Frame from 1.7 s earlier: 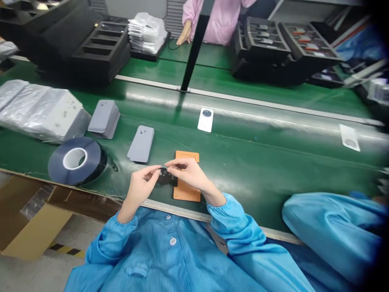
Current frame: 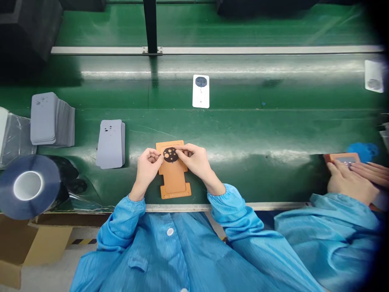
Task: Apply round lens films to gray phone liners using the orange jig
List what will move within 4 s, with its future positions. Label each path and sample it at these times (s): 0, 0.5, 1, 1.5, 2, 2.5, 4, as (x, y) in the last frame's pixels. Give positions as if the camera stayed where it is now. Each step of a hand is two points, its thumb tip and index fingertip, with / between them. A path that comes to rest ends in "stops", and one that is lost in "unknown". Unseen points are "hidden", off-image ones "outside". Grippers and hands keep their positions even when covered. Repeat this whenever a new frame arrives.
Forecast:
gray and white phone liner: (110, 144) (110, 144) (110, 144) (110, 144) (110, 144) (162, 157) (173, 163)
left hand: (164, 157)/(158, 156) (165, 157)/(159, 156) (165, 158)/(160, 156) (165, 159)/(159, 157) (117, 159)/(132, 158) (166, 181)/(180, 182) (171, 196)/(178, 183)
right hand: (178, 152)/(174, 149) (178, 152)/(173, 150) (180, 150)/(179, 148) (179, 153)/(178, 149) (182, 153)/(179, 149) (175, 151)/(176, 132) (168, 166)/(163, 158)

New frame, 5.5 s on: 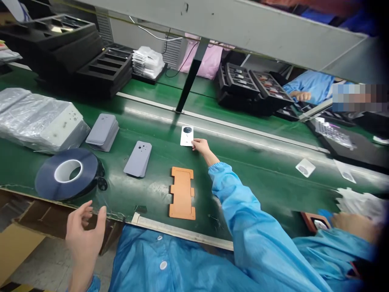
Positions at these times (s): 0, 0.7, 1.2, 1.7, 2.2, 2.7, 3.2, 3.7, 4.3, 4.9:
round black lens film: (188, 130) (198, 132) stops
round black lens film: hidden hidden (129, 199) (123, 198) (182, 180) stops
gray and white phone liner: (187, 135) (197, 138) stops
left hand: (105, 208)/(94, 202) (117, 205)/(119, 209) (130, 206)/(128, 194) (116, 198)/(116, 195) (172, 183)/(169, 183) (178, 177)/(175, 177) (178, 178)/(174, 178) (178, 178)/(175, 178) (175, 177)/(171, 177) (140, 172)/(152, 175)
right hand: (191, 143)/(190, 141) (143, 183)/(142, 182) (137, 205)/(134, 208) (141, 199)/(138, 196) (185, 177)/(183, 176) (189, 176)/(185, 175) (189, 176)/(186, 175) (189, 176)/(190, 174) (194, 181)/(191, 177) (193, 179)/(190, 175)

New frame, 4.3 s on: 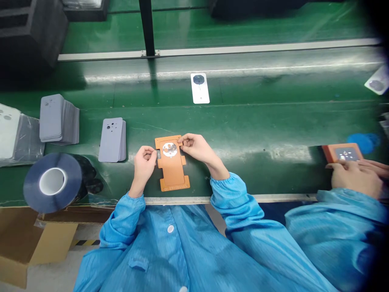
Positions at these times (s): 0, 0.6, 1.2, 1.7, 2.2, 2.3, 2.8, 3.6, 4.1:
round black lens film: (170, 149) (167, 152) hidden hidden hidden hidden hidden (115, 147) (156, 85)
gray and white phone liner: (111, 140) (112, 143) (164, 156) (172, 163) (171, 164) (170, 164) (169, 166) (132, 156) (160, 95)
left hand: (158, 152)/(153, 153) (117, 159)/(130, 158) (168, 180)/(177, 186) (174, 191)/(178, 175) (171, 189)/(178, 176) (170, 189)/(177, 176) (171, 188)/(174, 177) (134, 173)/(129, 163) (73, 215)/(80, 206)
right hand: (182, 149)/(178, 145) (180, 147)/(177, 143) (173, 147)/(172, 128) (179, 152)/(168, 140) (173, 158)/(164, 146) (168, 162)/(161, 152) (177, 158)/(178, 154) (156, 163)/(155, 148) (173, 103)/(173, 99)

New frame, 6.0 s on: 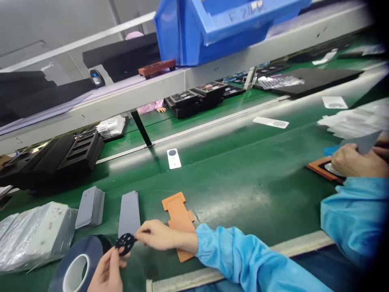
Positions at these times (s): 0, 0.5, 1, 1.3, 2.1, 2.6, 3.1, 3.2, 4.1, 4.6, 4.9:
round black lens film: (125, 243) (175, 214) (176, 208) stops
gray and white phone liner: (129, 214) (129, 214) (129, 214) (129, 214) (129, 214) (129, 214) (129, 214) (129, 214) (137, 218) (165, 201) (179, 191)
right hand: (139, 238)/(135, 242) (180, 208)/(175, 207) (181, 204)/(177, 204) (181, 203)/(176, 203) (181, 203)/(176, 203) (182, 202)/(182, 199) (186, 204)/(181, 200) (186, 205)/(181, 200) (175, 206)/(174, 204) (167, 190)/(166, 182) (180, 186)/(179, 172)

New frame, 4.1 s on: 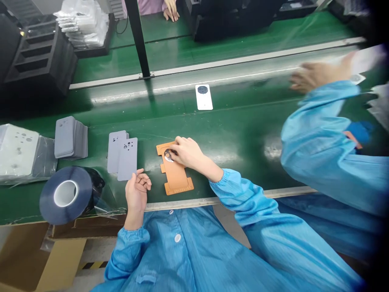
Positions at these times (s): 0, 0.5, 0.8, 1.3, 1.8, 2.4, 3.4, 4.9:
round black lens film: (170, 155) (172, 154) (173, 154) (175, 154) hidden hidden hidden (173, 96)
gray and white phone liner: (128, 159) (162, 146) (180, 138) (191, 154) (177, 165) (176, 166) (177, 166) (173, 104)
left hand: (136, 172)/(143, 171) (172, 173)/(172, 176) (164, 161)/(159, 161) (163, 159)/(160, 160) (168, 180)/(159, 184) (170, 188)/(177, 178) (168, 183)/(170, 174) (112, 213)/(116, 213)
right hand: (170, 152)/(169, 151) (168, 134)/(166, 126) (186, 132)/(186, 115) (192, 145)/(189, 131) (179, 156)/(170, 146) (179, 156)/(169, 146) (180, 167)/(179, 158) (167, 114)/(168, 114)

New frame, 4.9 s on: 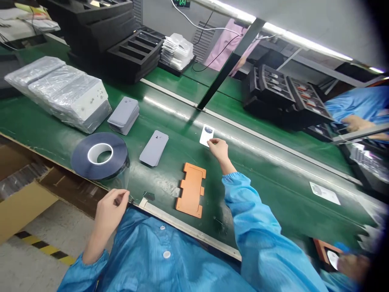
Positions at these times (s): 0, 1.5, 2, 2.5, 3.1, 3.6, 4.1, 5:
round black lens film: (208, 129) (224, 136) stops
round black lens film: hidden (136, 178) (147, 176) (197, 174) stops
gray and white phone liner: (207, 135) (223, 142) stops
left hand: (129, 192)/(129, 194) (136, 182)/(136, 176) (142, 175)/(141, 173) (186, 178)/(185, 174) (191, 173)/(188, 171) stops
right hand: (208, 142)/(208, 142) (145, 186)/(136, 180) (154, 176)/(152, 172) (202, 175)/(200, 172) (203, 177)/(200, 173) (203, 178)/(201, 173) stops

